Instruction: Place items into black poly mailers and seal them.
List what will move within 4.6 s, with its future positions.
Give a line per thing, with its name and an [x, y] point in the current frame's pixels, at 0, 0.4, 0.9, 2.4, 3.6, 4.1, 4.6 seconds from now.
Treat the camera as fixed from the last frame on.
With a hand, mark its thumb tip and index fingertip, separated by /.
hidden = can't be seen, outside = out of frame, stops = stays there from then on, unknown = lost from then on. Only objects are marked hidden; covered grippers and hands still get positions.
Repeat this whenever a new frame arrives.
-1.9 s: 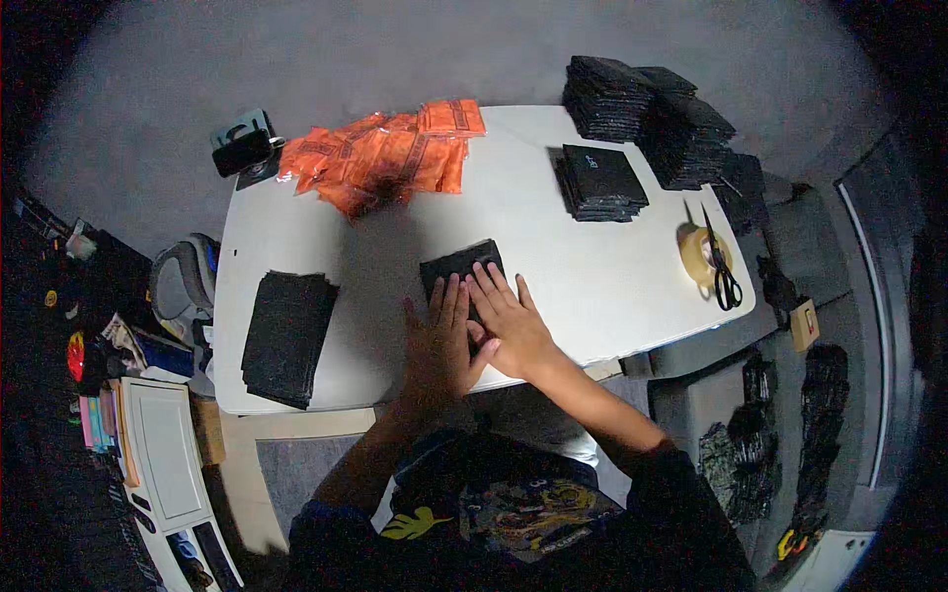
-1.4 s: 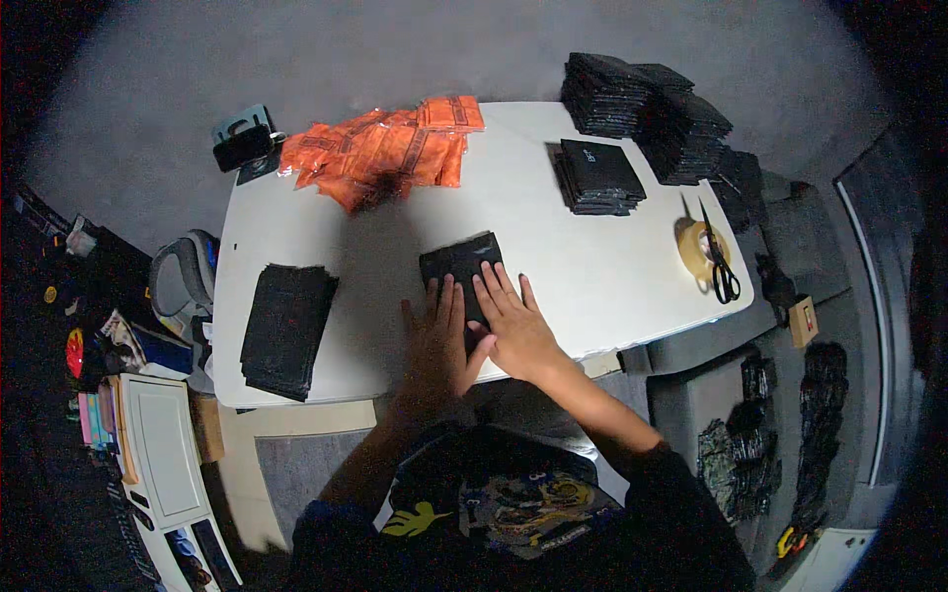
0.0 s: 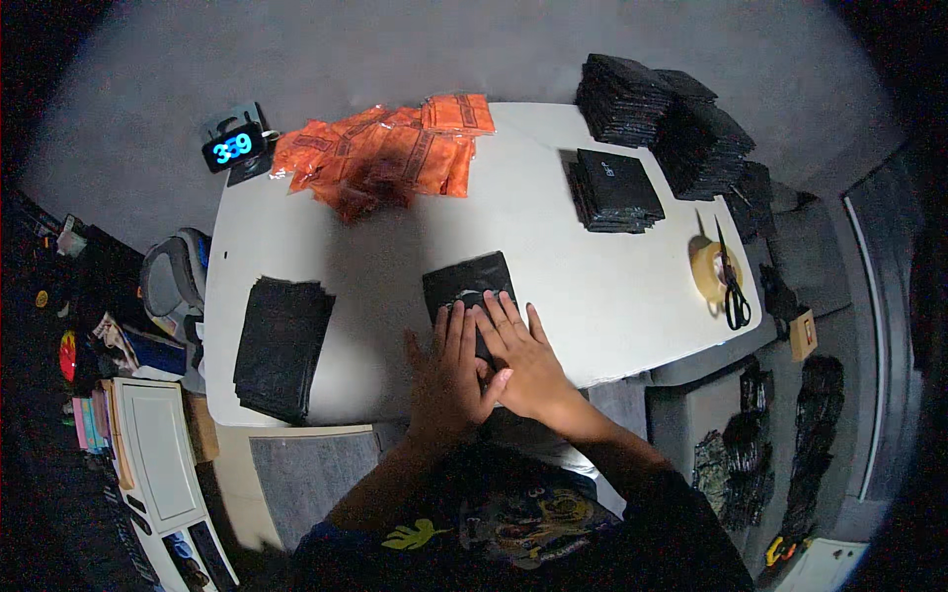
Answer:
black poly mailer: [471, 305] [473, 309] [472, 326] [478, 320] [477, 344] [477, 343] [485, 361]
right hand: [480, 364]/[480, 308] [481, 348]/[496, 290] [487, 277]/[493, 273] [480, 318]/[483, 261] [504, 403]/[489, 341] [517, 395]/[502, 376] [521, 411]/[514, 404]

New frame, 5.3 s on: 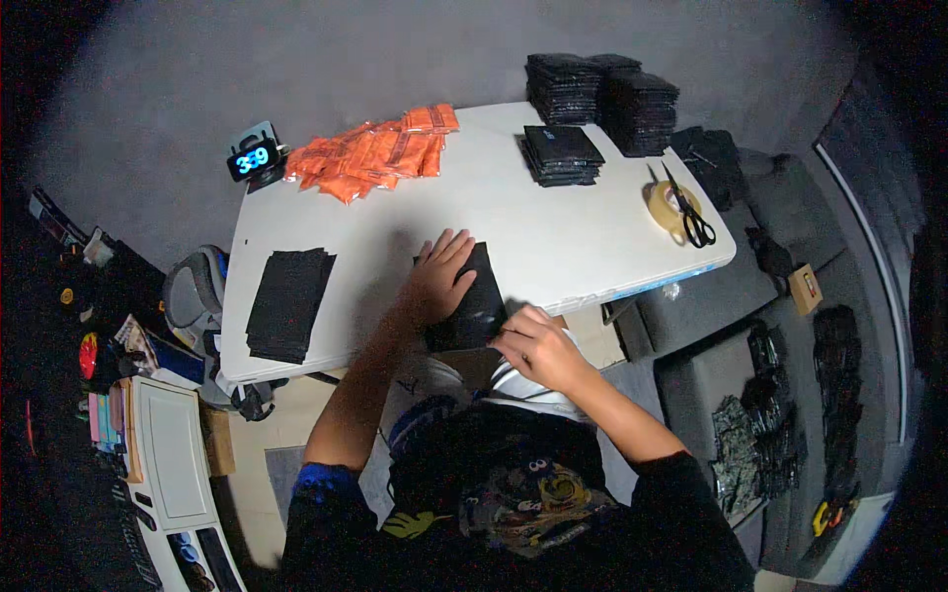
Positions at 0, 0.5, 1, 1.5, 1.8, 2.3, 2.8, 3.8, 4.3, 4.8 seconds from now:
black poly mailer: [462, 297] [464, 298] [464, 297] [462, 296] [462, 294] [453, 283] [464, 274] [467, 259] [465, 255] [455, 262]
left hand: [470, 276]/[469, 240] [475, 313]/[460, 266] [467, 302]/[451, 258] [426, 329]/[427, 286] [433, 344]/[447, 315] [424, 311]/[418, 316] [421, 288]/[417, 298] [432, 265]/[420, 281] [439, 262]/[432, 270] [434, 274]/[422, 283]
right hand: [505, 355]/[499, 344] [486, 289]/[487, 254] [485, 292]/[488, 258] [495, 328]/[478, 280] [505, 337]/[484, 318] [488, 298]/[510, 305] [487, 273]/[499, 277] [491, 260]/[504, 257] [492, 250]/[503, 251] [483, 256]/[497, 255]

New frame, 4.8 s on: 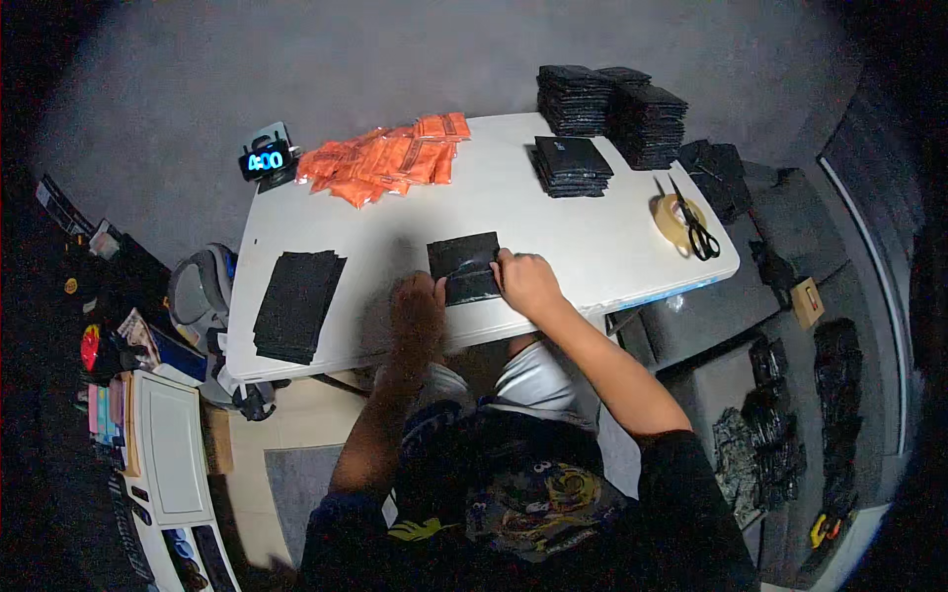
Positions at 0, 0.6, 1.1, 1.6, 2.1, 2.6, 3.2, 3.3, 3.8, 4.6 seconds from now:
left hand: [444, 281]/[432, 289] [434, 283]/[422, 295] [481, 325]/[462, 287] [476, 335]/[448, 292] [434, 324]/[423, 298] [551, 320]/[547, 309] [474, 312]/[460, 269] [467, 315]/[448, 272] [429, 277]/[440, 262] [438, 269]/[459, 269]
right hand: [494, 265]/[507, 264] [492, 268]/[506, 267] [494, 264]/[501, 258] [466, 338]/[478, 286] [459, 340]/[478, 286] [478, 316]/[492, 288] [469, 339]/[475, 289] stops

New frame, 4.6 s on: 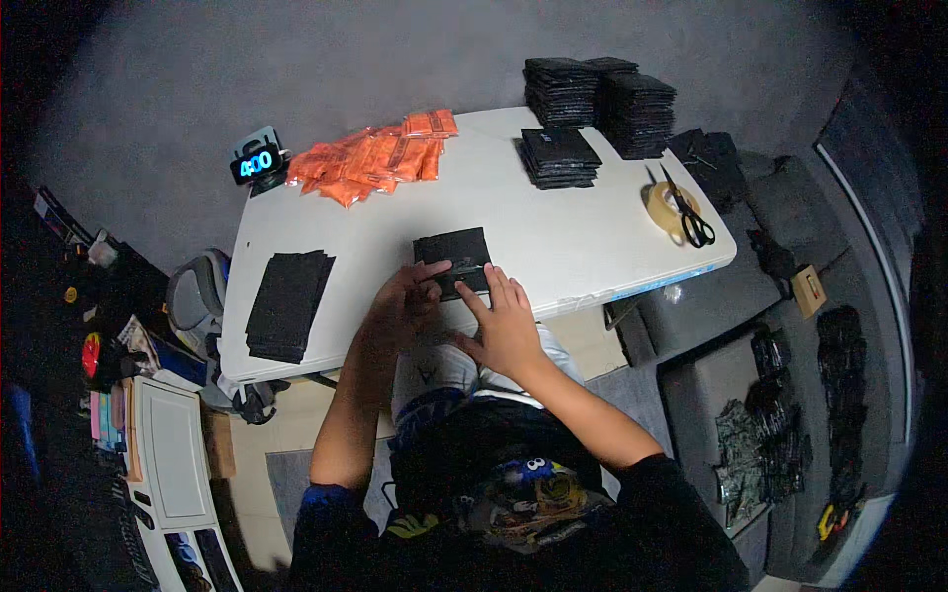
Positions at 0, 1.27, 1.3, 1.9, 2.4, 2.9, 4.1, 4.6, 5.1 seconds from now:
left hand: [421, 264]/[443, 265] [449, 286]/[442, 261] [455, 287]/[448, 261] [461, 298]/[443, 266] [457, 291]/[441, 264] [431, 255]/[428, 232] [488, 285]/[466, 248] [487, 283]/[466, 245] [471, 284]/[446, 249]
right hand: [455, 336]/[461, 283] [461, 332]/[478, 265] [460, 330]/[476, 263] [462, 318]/[475, 258] [464, 309]/[480, 255] [476, 250]/[472, 218] [470, 286]/[475, 247] [469, 281]/[477, 243] [480, 288]/[492, 251]

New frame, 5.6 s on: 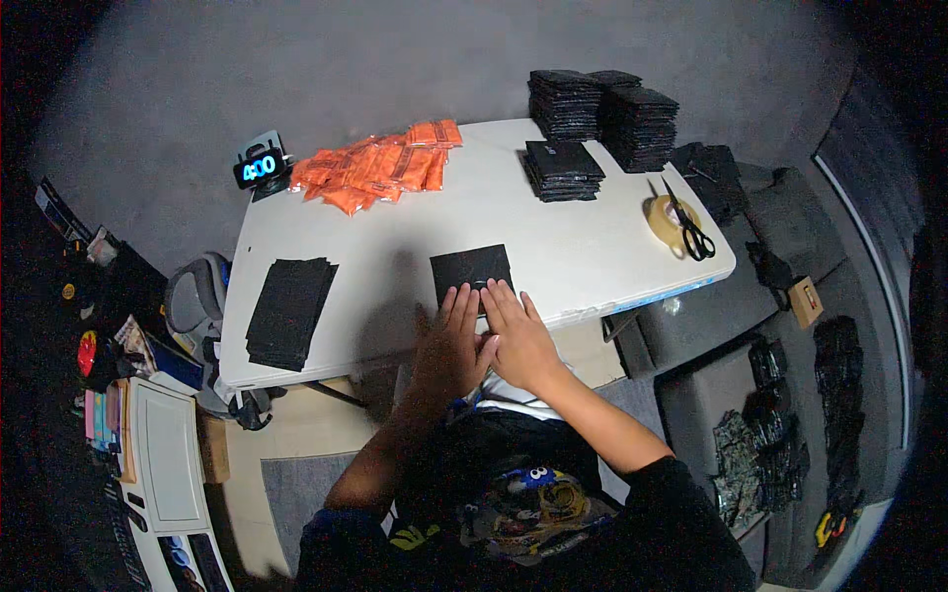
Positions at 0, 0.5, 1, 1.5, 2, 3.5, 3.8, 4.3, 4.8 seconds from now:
black poly mailer: [472, 281] [470, 281] [471, 282] [471, 282] [468, 283] [504, 231] [551, 165] [559, 164] [559, 156]
left hand: [494, 340]/[473, 295] [505, 327]/[476, 277] [505, 318]/[470, 271] [495, 305]/[461, 266] [495, 303]/[461, 263] [467, 198]/[471, 205] [513, 153]/[514, 162] [527, 159]/[513, 155] [500, 189]/[496, 196]
right hand: [491, 340]/[488, 291] [481, 318]/[482, 272] [480, 318]/[482, 270] [481, 322]/[483, 271] [482, 315]/[484, 271] [524, 207]/[530, 217] [572, 146]/[575, 152] [575, 159]/[580, 152] [570, 172]/[573, 163]

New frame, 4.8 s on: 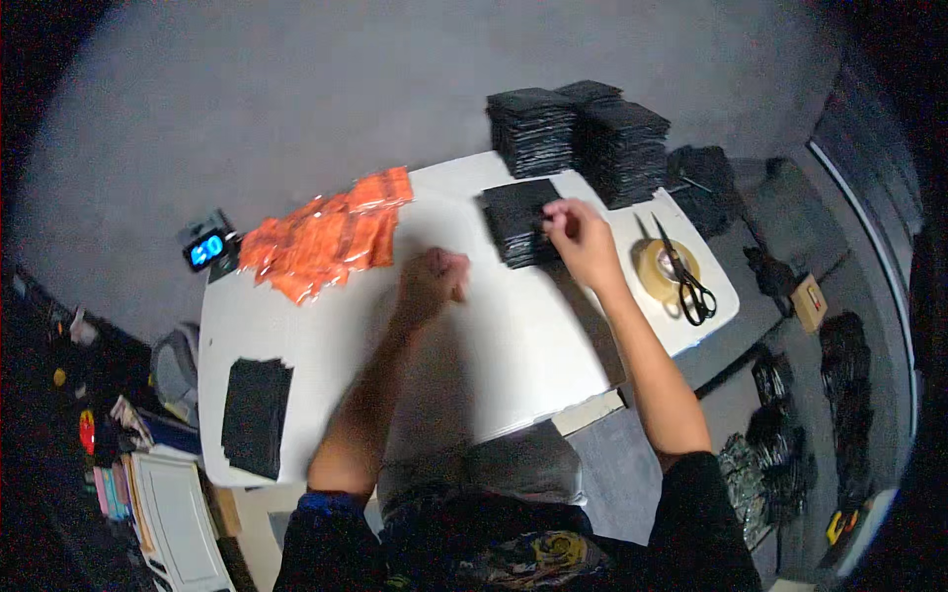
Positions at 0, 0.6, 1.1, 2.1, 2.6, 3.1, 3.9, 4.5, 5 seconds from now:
black poly mailer: hidden [264, 403] [265, 400] [264, 403] [258, 409] [451, 330] [474, 339] [474, 339] [457, 322]
orange packet in clear plastic: hidden hidden hidden hidden hidden [356, 252] [375, 236] [376, 342] [375, 390]
left hand: [461, 258]/[458, 263] [292, 413]/[281, 415] [287, 408]/[276, 407] [284, 408]/[275, 409] [230, 398]/[239, 402] [329, 360]/[350, 369] [375, 311]/[384, 334] [353, 319]/[329, 296] [347, 364]/[338, 347]
right hand: [545, 228]/[547, 216] [336, 418]/[334, 402] [323, 419]/[324, 402] [303, 414]/[299, 401] [278, 452]/[264, 412] [469, 335]/[478, 302] [379, 242]/[394, 257] [384, 308]/[378, 291] [408, 346]/[407, 313]

